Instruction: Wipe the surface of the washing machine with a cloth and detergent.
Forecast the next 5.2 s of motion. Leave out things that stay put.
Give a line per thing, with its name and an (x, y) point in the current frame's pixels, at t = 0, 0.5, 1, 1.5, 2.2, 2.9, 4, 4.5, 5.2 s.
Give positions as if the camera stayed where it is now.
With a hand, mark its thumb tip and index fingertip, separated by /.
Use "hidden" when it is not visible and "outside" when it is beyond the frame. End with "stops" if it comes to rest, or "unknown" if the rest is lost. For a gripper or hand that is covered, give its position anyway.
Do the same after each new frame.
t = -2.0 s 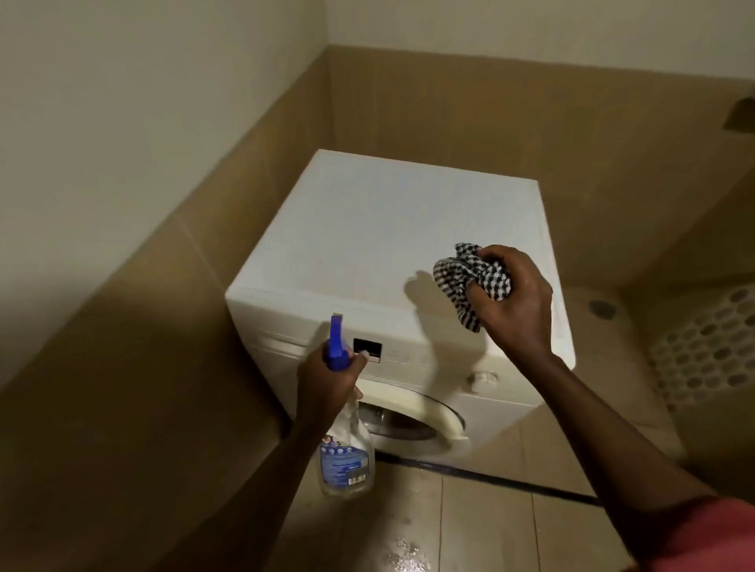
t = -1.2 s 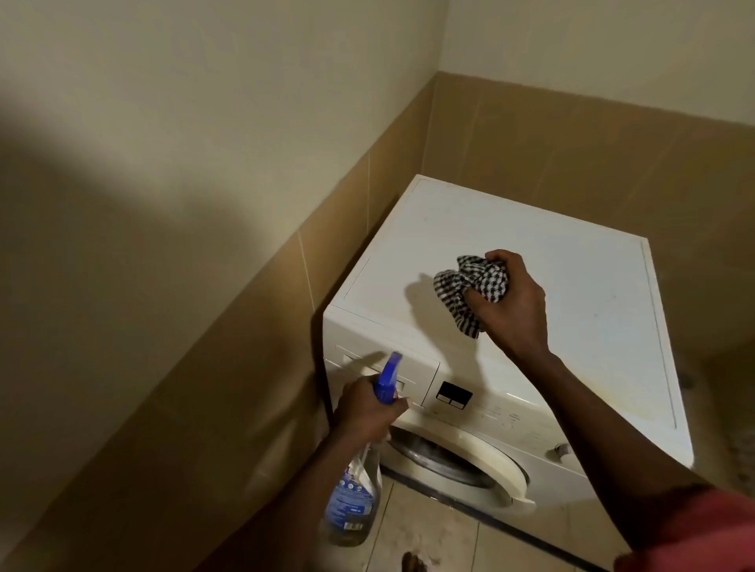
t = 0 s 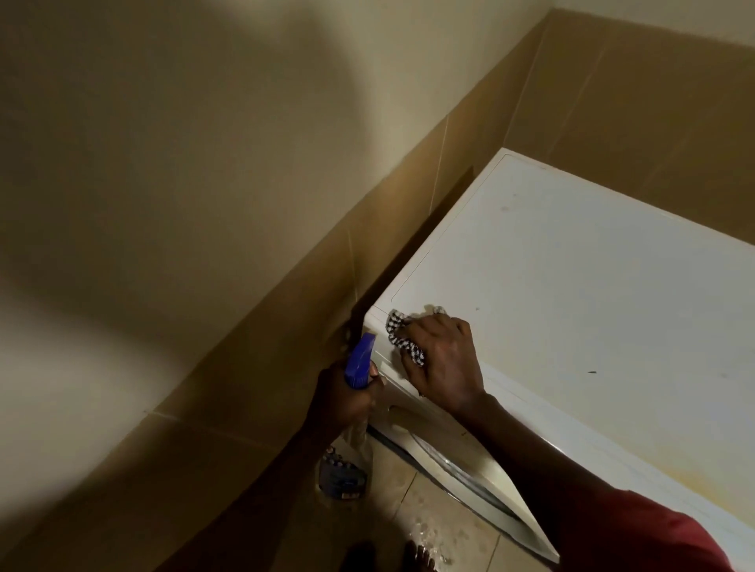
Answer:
clear spray bottle with blue nozzle: (349, 436) (337, 426) (337, 437) (365, 462) (469, 534) outside (444, 527) (444, 524) (420, 531)
black-and-white checkered cloth: (410, 333) (392, 321) (412, 329) (459, 353) (701, 460) (697, 499) (542, 408) (566, 417) (546, 428)
left hand: (380, 382)/(370, 380) (362, 376)/(356, 371) (366, 386)/(356, 377) (402, 408)/(393, 397) (531, 482)/(521, 476) (593, 532)/(584, 517) (490, 476)/(485, 470) (500, 474)/(494, 468) (471, 480)/(459, 475)
right hand: (404, 350)/(403, 335) (386, 335)/(386, 323) (407, 346)/(408, 330) (454, 375)/(452, 354) (703, 447)/(702, 421) (681, 512)/(689, 479) (530, 432)/(532, 403) (553, 445)/(552, 420) (535, 453)/(543, 413)

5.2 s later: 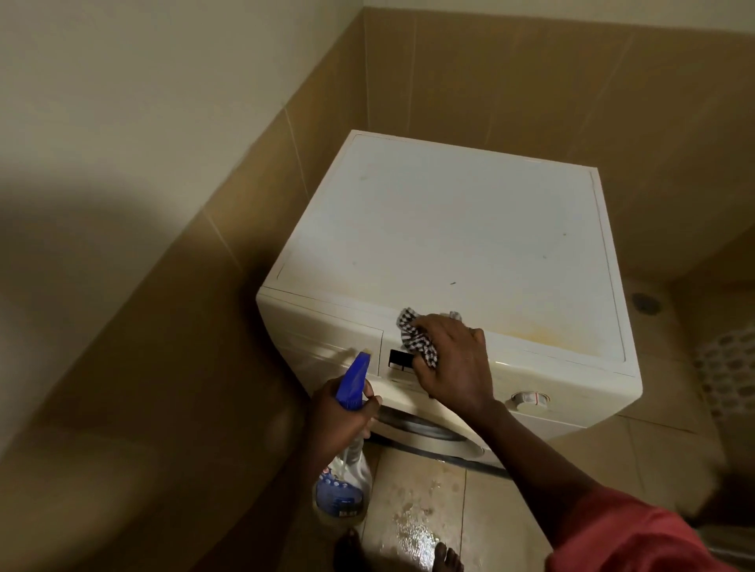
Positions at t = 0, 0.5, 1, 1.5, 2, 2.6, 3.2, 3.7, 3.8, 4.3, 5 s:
clear spray bottle with blue nozzle: (346, 458) (292, 447) (274, 449) (293, 449) (420, 448) (522, 460) (487, 451) (434, 437) (425, 437) (379, 433) (330, 484)
black-and-white checkered cloth: (421, 334) (359, 320) (294, 302) (346, 317) (585, 321) (697, 354) (616, 352) (603, 358) (557, 349) (532, 348) (508, 347)
left hand: (380, 400)/(368, 399) (318, 391)/(308, 391) (301, 393)/(294, 396) (320, 395)/(312, 395) (460, 399)/(452, 396) (590, 420)/(573, 414) (531, 405)/(519, 395) (469, 387)/(462, 381) (457, 384)/(448, 379) (409, 380)/(396, 380) (356, 421)/(347, 418)
right hand: (418, 357)/(416, 324) (356, 338)/(352, 317) (295, 321)/(286, 300) (346, 334)/(337, 314) (593, 306)/(594, 285) (706, 341)/(714, 318) (606, 361)/(604, 343) (574, 362)/(585, 342) (534, 355)/(539, 334) (507, 354)/(517, 333) (494, 354)/(496, 332)

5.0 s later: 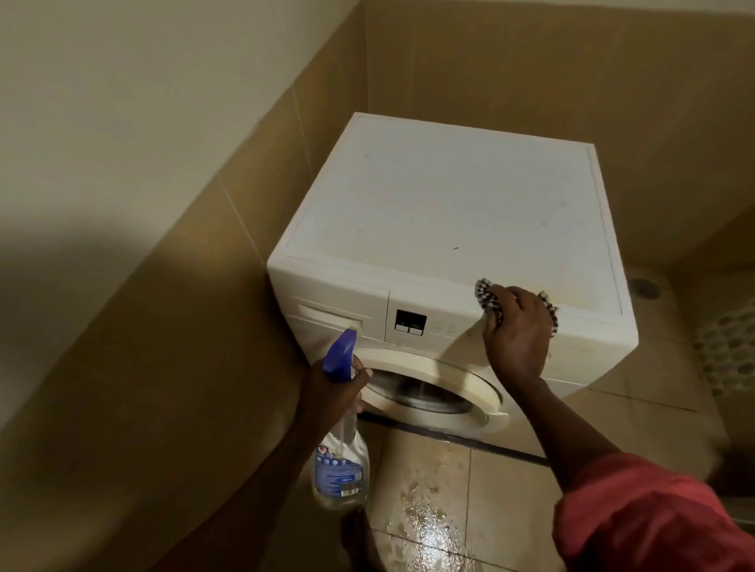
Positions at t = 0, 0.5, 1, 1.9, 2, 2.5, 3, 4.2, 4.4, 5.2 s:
clear spray bottle with blue nozzle: (341, 434) (333, 420) (315, 378) (304, 387) (296, 392) (276, 396) (264, 396) (294, 400) (298, 401) (282, 405)
black-and-white checkered cloth: (510, 304) (423, 306) (394, 282) (361, 299) (336, 297) (316, 288) (290, 287) (357, 308) (362, 332) (297, 289)
left hand: (365, 376)/(356, 374) (357, 363)/(347, 364) (347, 327)/(336, 326) (316, 342)/(308, 336) (311, 347)/(304, 340) (285, 349)/(280, 345) (275, 349)/(269, 343) (313, 358)/(307, 357) (318, 358)/(311, 359) (296, 364)/(291, 358)
right hand: (496, 312)/(498, 291) (420, 324)/(421, 297) (399, 285)/(401, 277) (343, 309)/(343, 291) (323, 313)/(317, 291) (313, 302)/(305, 282) (288, 302)/(274, 284) (369, 314)/(359, 303) (374, 340)/(362, 330) (302, 304)/(289, 286)

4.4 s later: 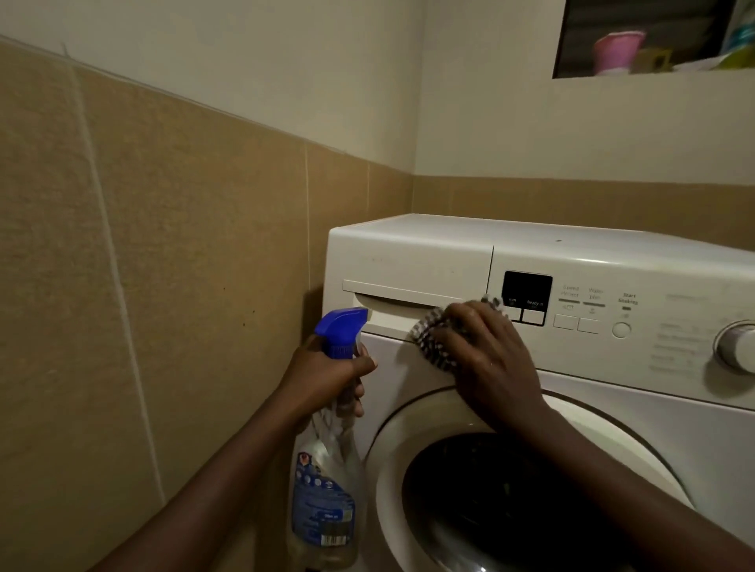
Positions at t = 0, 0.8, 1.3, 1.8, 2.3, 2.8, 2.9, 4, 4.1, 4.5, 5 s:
clear spray bottle with blue nozzle: (328, 448) (296, 456) (285, 462) (330, 456) (326, 458) (307, 469) (308, 474) (292, 467) (295, 462) (356, 457) (477, 440)
black-and-white checkered cloth: (445, 333) (362, 264) (381, 307) (446, 276) (421, 328) (391, 318) (366, 314) (353, 315) (357, 309) (450, 342) (709, 331)
left hand: (376, 362)/(366, 361) (340, 367)/(332, 365) (329, 375)/(322, 373) (375, 376)/(366, 375) (369, 377)/(360, 378) (351, 385)/(342, 383) (351, 388)/(341, 387) (330, 379)/(325, 374) (332, 376)/(326, 372) (400, 367)/(392, 367) (537, 346)/(515, 347)
right hand: (463, 350)/(446, 328) (362, 292)/(353, 257) (391, 320)/(373, 295) (460, 280)/(444, 260) (437, 349)/(420, 315) (401, 340)/(392, 310) (375, 339)/(371, 309) (350, 341)/(327, 315) (368, 325)/(348, 301) (463, 357)/(447, 329) (726, 333)/(733, 279)

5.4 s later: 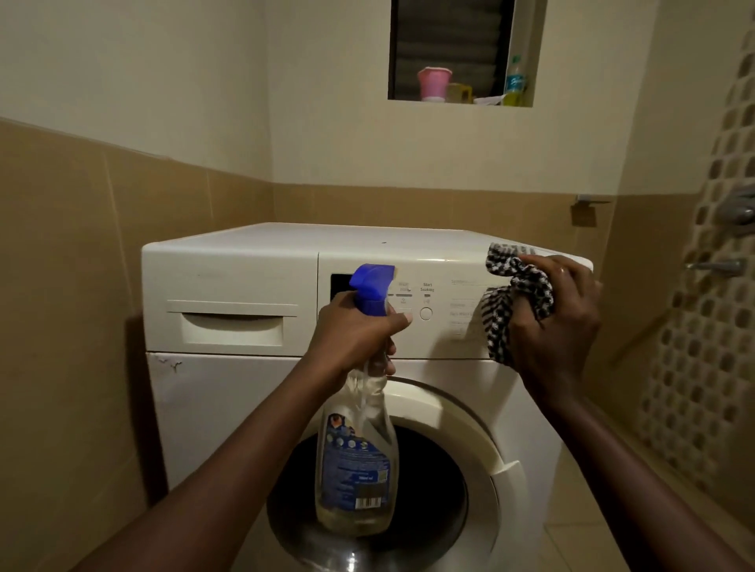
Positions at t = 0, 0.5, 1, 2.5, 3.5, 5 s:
clear spray bottle with blue nozzle: (360, 410) (308, 418) (282, 432) (296, 458) (483, 408) (436, 444)
black-and-white checkered cloth: (514, 300) (420, 283) (390, 280) (434, 298) (625, 334) (526, 301)
left hand: (407, 315)/(392, 308) (339, 327)/(327, 329) (312, 339)/(304, 339) (330, 360)/(321, 356) (540, 321)/(520, 315) (475, 350)/(459, 341)
right hand: (524, 295)/(525, 257) (367, 278)/(381, 237) (365, 271)/(356, 251) (410, 288)/(404, 269) (635, 302)/(640, 277) (507, 294)/(488, 262)

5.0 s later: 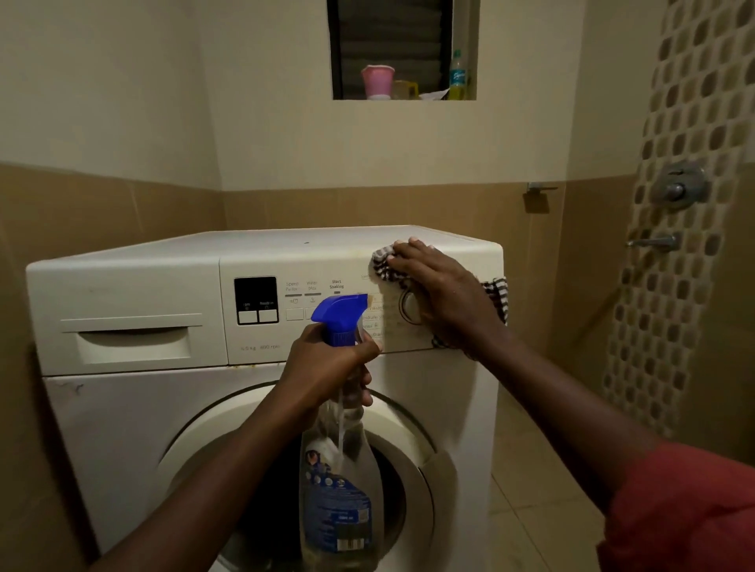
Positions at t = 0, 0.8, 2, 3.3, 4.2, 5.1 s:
clear spray bottle with blue nozzle: (341, 442) (304, 461) (239, 475) (170, 495) (127, 470) (87, 504)
black-and-white checkered cloth: (436, 289) (484, 376) (344, 339) (302, 325) (272, 313) (237, 329)
left hand: (379, 342)/(366, 335) (340, 368)/(329, 367) (266, 377)/(259, 375) (205, 392)/(198, 392) (162, 360)/(151, 365) (128, 391)/(119, 394)
right hand: (418, 284)/(397, 253) (474, 351)/(472, 305) (303, 333)/(276, 307) (252, 320)/(223, 306) (219, 293)/(203, 256) (189, 342)/(157, 325)

